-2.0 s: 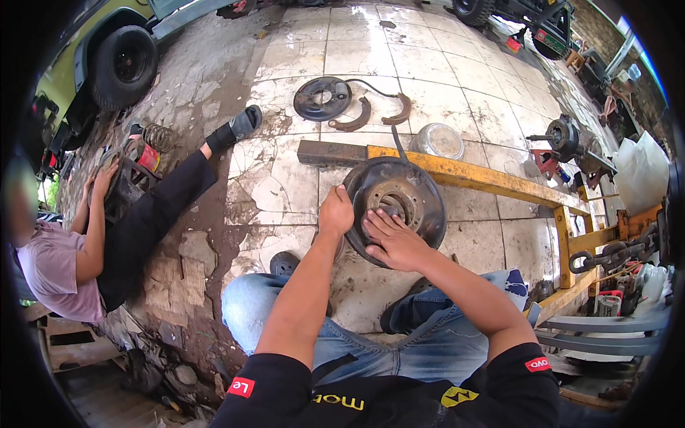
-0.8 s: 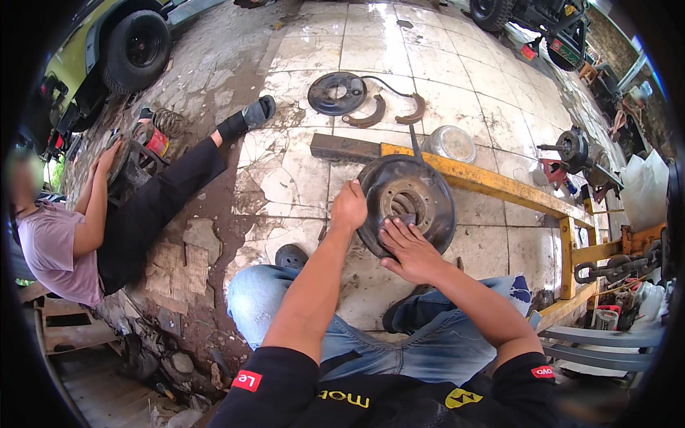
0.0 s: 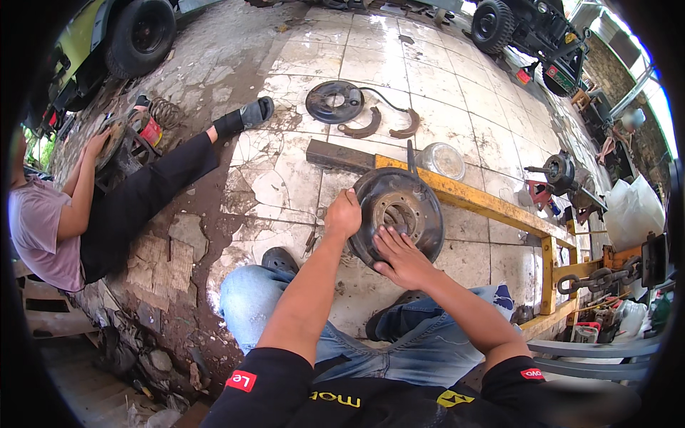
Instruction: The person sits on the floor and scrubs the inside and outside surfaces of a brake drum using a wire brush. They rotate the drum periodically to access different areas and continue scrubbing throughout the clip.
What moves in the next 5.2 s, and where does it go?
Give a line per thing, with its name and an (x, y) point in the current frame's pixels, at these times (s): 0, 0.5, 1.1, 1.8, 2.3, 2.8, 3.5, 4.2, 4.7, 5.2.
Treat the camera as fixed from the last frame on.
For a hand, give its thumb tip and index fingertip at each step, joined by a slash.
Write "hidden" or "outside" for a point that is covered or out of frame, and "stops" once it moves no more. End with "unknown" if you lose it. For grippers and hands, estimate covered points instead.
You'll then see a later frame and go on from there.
piece of brown sandpaper: hidden hidden hidden hidden hidden hidden hidden (413, 230) (392, 215) hidden

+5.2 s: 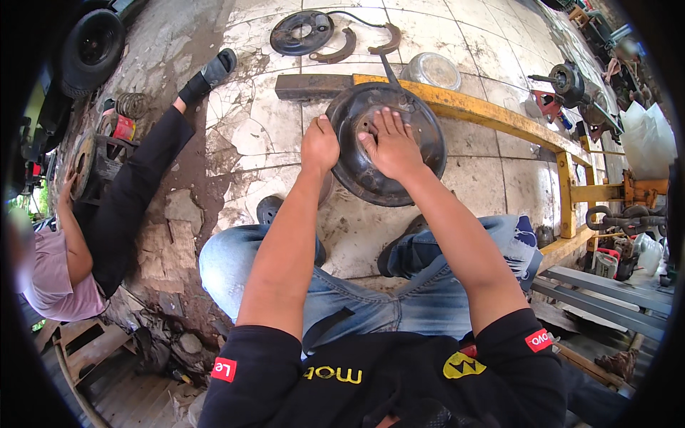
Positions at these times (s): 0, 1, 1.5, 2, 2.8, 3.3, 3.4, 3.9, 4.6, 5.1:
piece of brown sandpaper: hidden hidden (395, 119) (394, 120) (396, 119) (376, 120) (380, 122) (397, 131) (421, 145) (420, 139)
right hand: (355, 141)/(373, 115) (361, 135)/(386, 113) (365, 130)/(389, 112) (366, 135)/(387, 115) (359, 145)/(376, 118) (358, 145)/(364, 118) (358, 148)/(361, 121) (354, 164)/(355, 135) (398, 188)/(401, 155) (395, 179)/(401, 147)

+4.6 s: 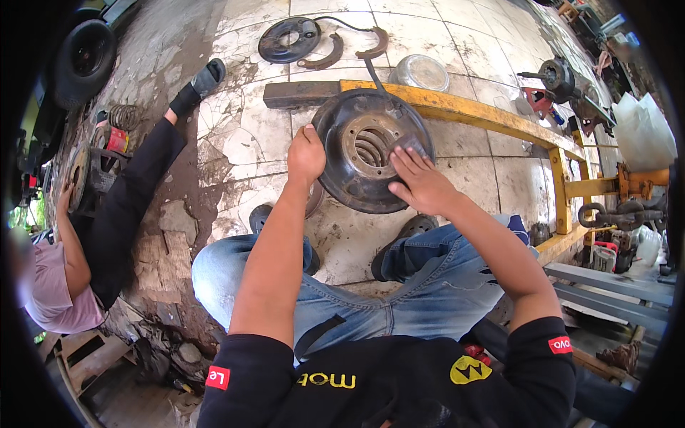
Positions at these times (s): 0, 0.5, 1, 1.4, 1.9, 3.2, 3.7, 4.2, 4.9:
piece of brown sandpaper: (407, 149) (406, 143) (400, 130) hidden hidden hidden hidden hidden hidden
right hand: (385, 194)/(388, 160) (382, 185)/(388, 152) (372, 151)/(390, 130) (374, 147)/(392, 128) (358, 141)/(375, 121) (344, 140)/(364, 118) (352, 140)/(372, 119) (353, 137)/(377, 120) (365, 151)/(386, 129)

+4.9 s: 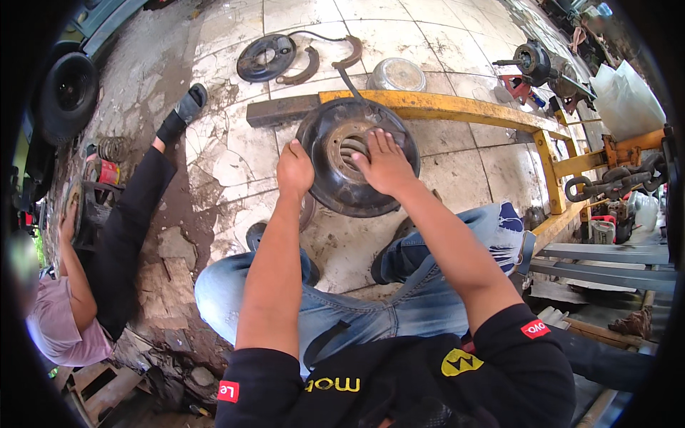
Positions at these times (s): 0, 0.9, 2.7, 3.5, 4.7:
piece of brown sandpaper: hidden (374, 172) (426, 183) stops
wooden-handled wire brush: hidden hidden (424, 142) (363, 128) (389, 132)
left hand: (293, 139)/(296, 146) (296, 137)/(303, 143) (282, 146)/(283, 150) (287, 140)/(297, 144) (290, 138)/(293, 145)
right hand: (351, 157)/(370, 134) (369, 206)/(361, 184) (423, 152)/(429, 156) (379, 154)/(372, 132) (413, 156)/(401, 131)

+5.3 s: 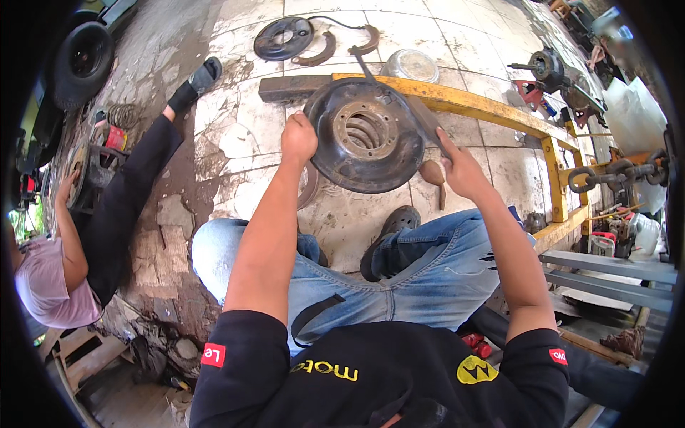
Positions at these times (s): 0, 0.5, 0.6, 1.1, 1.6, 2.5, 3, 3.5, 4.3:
wooden-handled wire brush: (431, 128) (395, 126) (408, 130) (449, 112) (357, 141) (398, 111) (419, 140) (427, 120) (431, 113)
right hand: (437, 165)/(431, 132) (426, 161)/(413, 132) (430, 166)/(416, 140) (449, 149)/(446, 118) (401, 158)/(385, 133) (424, 143)/(410, 117) (434, 179)/(431, 149) (433, 157)/(433, 126) (430, 154)/(431, 125)

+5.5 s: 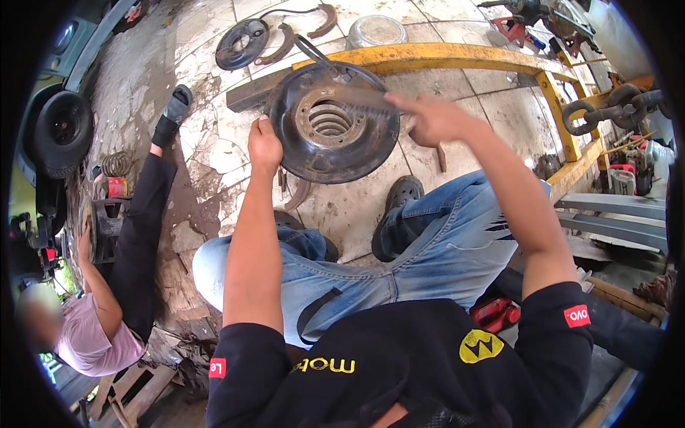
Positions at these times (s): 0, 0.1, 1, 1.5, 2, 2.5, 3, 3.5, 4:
piece of brown sandpaper: (420, 137) (420, 137) (427, 144) outside outside (397, 33) (380, 107) (353, 138) (344, 136)
wooden-handled wire brush: (369, 101) (402, 64) (412, 133) (412, 133) (412, 133) (412, 133) (412, 133) hidden hidden
right hand: (415, 122)/(385, 100) (430, 91)/(409, 66) (437, 149)/(439, 155) outside/(470, 1) outside (420, 31)/(418, 34) (381, 107)/(379, 98) (352, 169)/(349, 135) (350, 163)/(350, 129)

